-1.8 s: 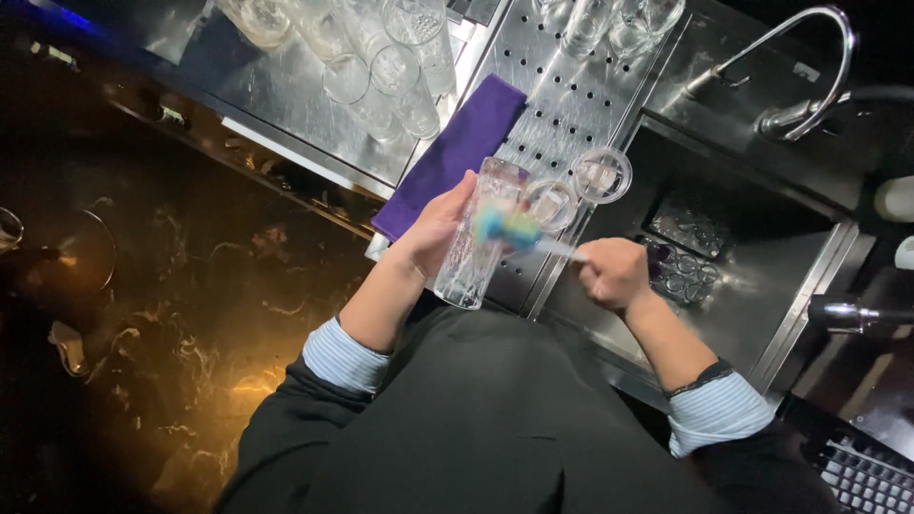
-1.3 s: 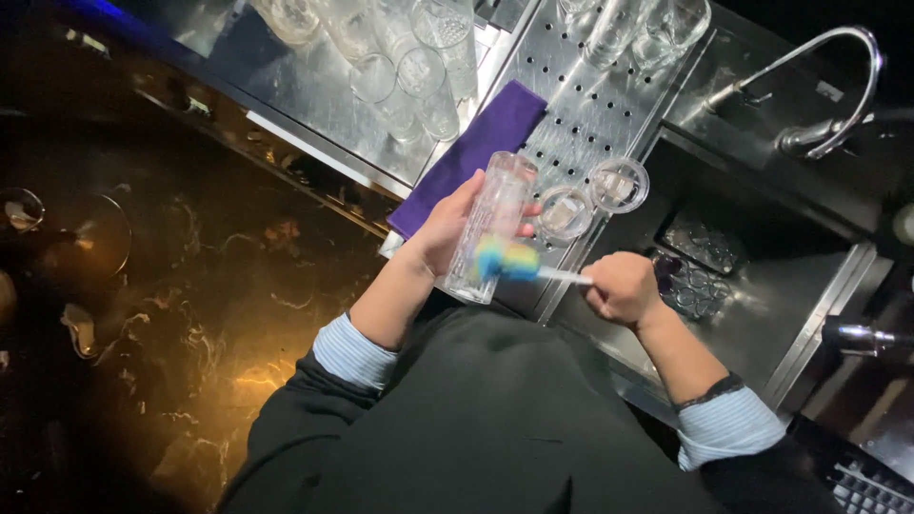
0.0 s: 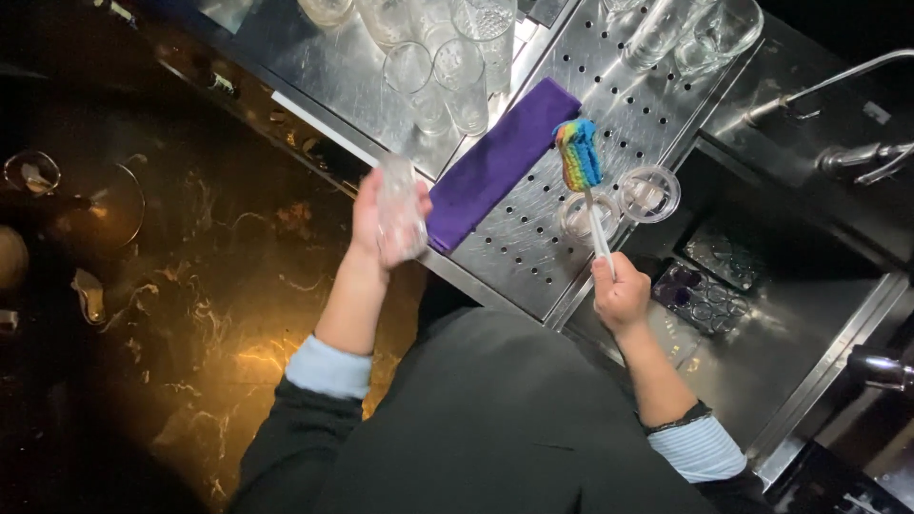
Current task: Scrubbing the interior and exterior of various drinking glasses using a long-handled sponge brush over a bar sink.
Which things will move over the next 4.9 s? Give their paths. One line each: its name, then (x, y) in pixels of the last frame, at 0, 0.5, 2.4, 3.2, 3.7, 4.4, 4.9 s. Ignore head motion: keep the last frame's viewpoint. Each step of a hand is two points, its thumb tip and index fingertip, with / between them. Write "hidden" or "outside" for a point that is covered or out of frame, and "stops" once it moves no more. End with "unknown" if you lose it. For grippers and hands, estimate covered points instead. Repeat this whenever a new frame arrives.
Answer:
rainbow sponge brush with white handle: (587, 193) (591, 198) (696, 195) (599, 246) (572, 247) (542, 270) (553, 242)
tall patterned highball glass: (398, 208) (353, 86) (339, 68) stops
tall patterned highball glass: (663, 29) (663, 29) (700, 21) (614, 181) (651, 177) (569, 175) (391, 201)
left hand: (384, 170)/(420, 181) (329, 81)/(384, 73) (672, 52)/outside (600, 195)/(628, 200) (569, 186)/(591, 175) (446, 223)/(401, 118) (413, 173)/(395, 114)
right hand: (602, 257)/(598, 277) (603, 264)/(603, 285) (670, 267)/(657, 283) (636, 301)/(639, 292) (616, 321)/(602, 314) (598, 316)/(582, 309) (596, 290)/(593, 293)

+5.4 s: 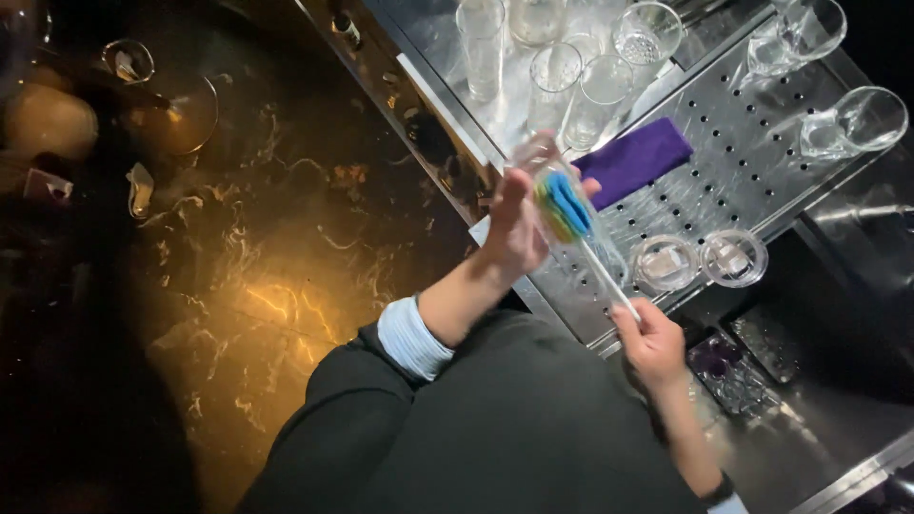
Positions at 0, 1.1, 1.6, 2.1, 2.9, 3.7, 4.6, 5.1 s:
rainbow sponge brush with white handle: (586, 243) (605, 247) (583, 251) (580, 267) (584, 287) (594, 306) (589, 319) (615, 275)
tall patterned highball glass: (570, 214) (577, 201) (572, 232) (556, 219) (572, 238) (553, 216) (572, 228) (576, 234)
left hand: (510, 172)/(543, 132) (537, 186)/(569, 144) (511, 181)/(567, 148) (506, 172)/(566, 160) (547, 189)/(581, 187) (551, 166)/(567, 168) (580, 196)/(600, 197) (583, 200)/(611, 194)
right hand: (620, 313)/(616, 318) (619, 312)/(624, 329) (600, 313)/(605, 331) (608, 324)/(616, 341) (611, 345)/(614, 359) (650, 334)/(662, 346) (643, 340)/(654, 342) (647, 316)/(657, 326)

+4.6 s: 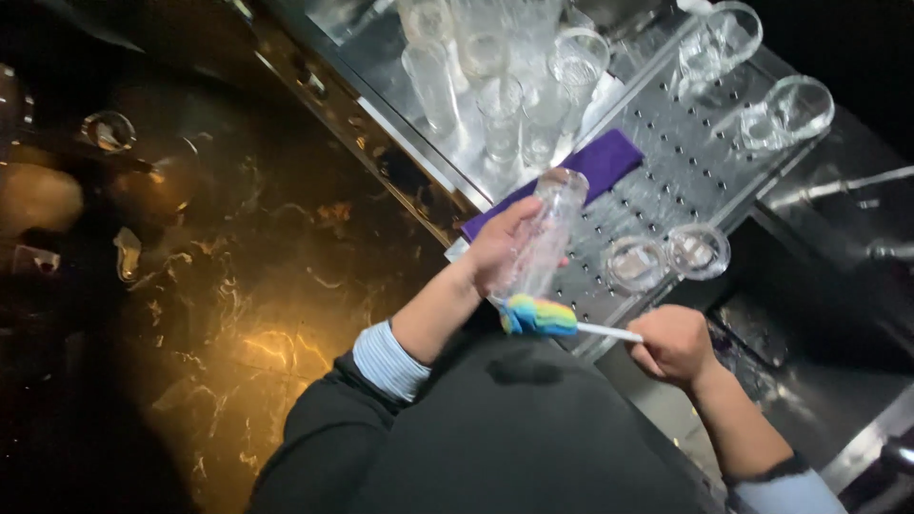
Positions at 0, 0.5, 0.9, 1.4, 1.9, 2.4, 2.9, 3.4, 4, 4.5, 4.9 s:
rainbow sponge brush with white handle: (571, 326) (591, 279) (603, 274) (608, 268) (571, 302) (600, 269) (563, 302) (610, 243) (565, 291) (622, 228) (620, 236)
tall patterned highball glass: (540, 240) (543, 246) (549, 258) (550, 264) (536, 266) (539, 266) (553, 246) (542, 247) (534, 248) (522, 232) (495, 181)
left hand: (542, 208)/(562, 207) (543, 212)/(570, 203) (546, 220)/(575, 201) (550, 236)/(577, 215) (542, 232)/(561, 222) (544, 218)/(573, 229) (549, 224)/(570, 221) (538, 218)/(563, 200) (533, 217)/(564, 232) (515, 205)/(546, 222) (478, 158)/(509, 170)
right hand: (624, 339)/(637, 340) (626, 316)/(638, 324) (628, 315)/(634, 319) (622, 320)/(633, 329) (611, 321)/(621, 329) (622, 317)/(635, 327) (609, 318)/(619, 327) (618, 309)/(623, 314) (608, 316)/(615, 323) (620, 295)/(630, 309) (628, 299)/(632, 316)

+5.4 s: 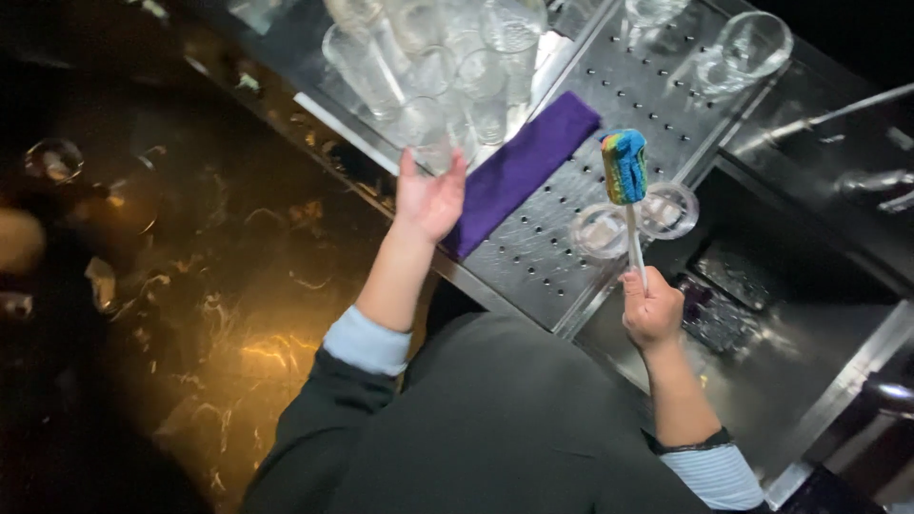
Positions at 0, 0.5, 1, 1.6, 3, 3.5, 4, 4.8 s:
rainbow sponge brush with white handle: (630, 206) (758, 82) (707, 111) (649, 157) (569, 239) (665, 280) (621, 230) (652, 212)
short clear rocks glass: (743, 54) (743, 54) (690, 78) (645, 119) (543, 196) (529, 181) (550, 217) (544, 218)
left hand: (407, 147)/(449, 154) (509, 179)/(521, 182) (613, 138)/(608, 153) (649, 79)/(603, 90) (520, 173)/(552, 147) (499, 150)/(533, 133) (533, 171)/(556, 168) (516, 164)/(554, 171)
right hand: (632, 272)/(627, 285) (761, 160)/(768, 133) (746, 159)/(740, 141) (692, 220)/(690, 199) (598, 308)/(582, 311) (683, 335)/(666, 338) (672, 294)/(660, 295) (701, 287)/(687, 293)

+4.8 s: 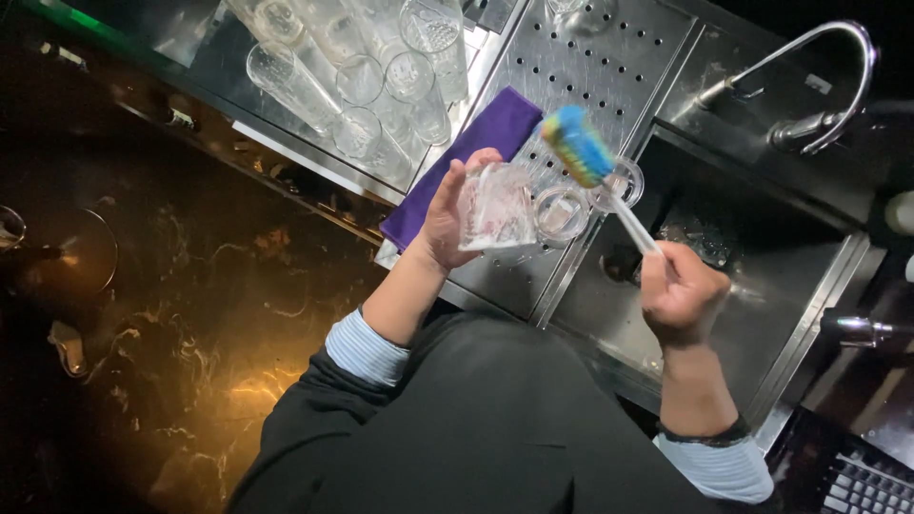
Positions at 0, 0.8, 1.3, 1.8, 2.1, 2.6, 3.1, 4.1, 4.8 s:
rainbow sponge brush with white handle: (601, 186) (545, 241) (566, 206) (592, 196) (555, 217) (576, 195) (583, 191) (597, 191) (649, 182)
short clear rocks glass: (496, 207) (497, 194) (496, 198) (488, 199) (494, 196) (498, 198) (496, 194) (505, 205) (578, 137)
left hand: (459, 157)/(499, 159) (467, 161)/(511, 168) (458, 154)/(518, 159) (436, 162)/(514, 165) (466, 172)/(512, 167) (464, 171)/(513, 175) (461, 159)/(522, 170) (473, 167)/(532, 179) (575, 103)/(576, 138)
right hand: (658, 251)/(646, 259) (609, 277)/(607, 281) (616, 266)/(612, 270) (635, 258)/(626, 262) (610, 271)/(604, 274) (624, 255)/(614, 259) (626, 256)/(614, 257) (635, 255)/(625, 260) (673, 254)/(661, 256)

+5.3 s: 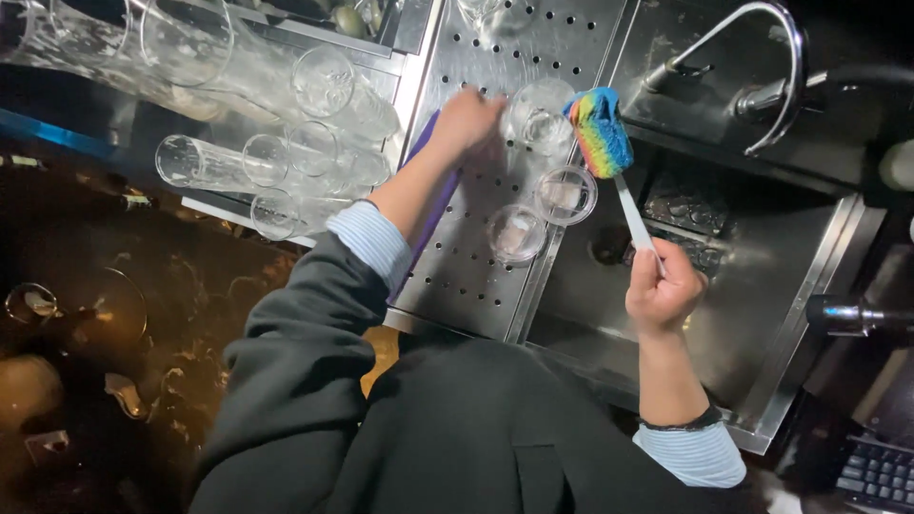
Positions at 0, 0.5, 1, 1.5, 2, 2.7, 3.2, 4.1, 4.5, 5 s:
rainbow sponge brush with white handle: (617, 174) (626, 186) (651, 181) (597, 249) (509, 258) (508, 283) (506, 275) (512, 303) (521, 262) (518, 252)
short clear rocks glass: (486, 16) (473, 12) (460, 8) (491, 230) (459, 261) (448, 282) (443, 290) (459, 284) (452, 302) (426, 270)
right hand: (650, 247)/(642, 247) (657, 253)/(651, 252) (673, 253)/(666, 250) (671, 301)/(663, 299) (563, 298)/(561, 290) (565, 316)/(559, 310) (562, 310)/(554, 303) (576, 323)/(568, 320) (580, 296)/(571, 296) (564, 288)/(554, 293)

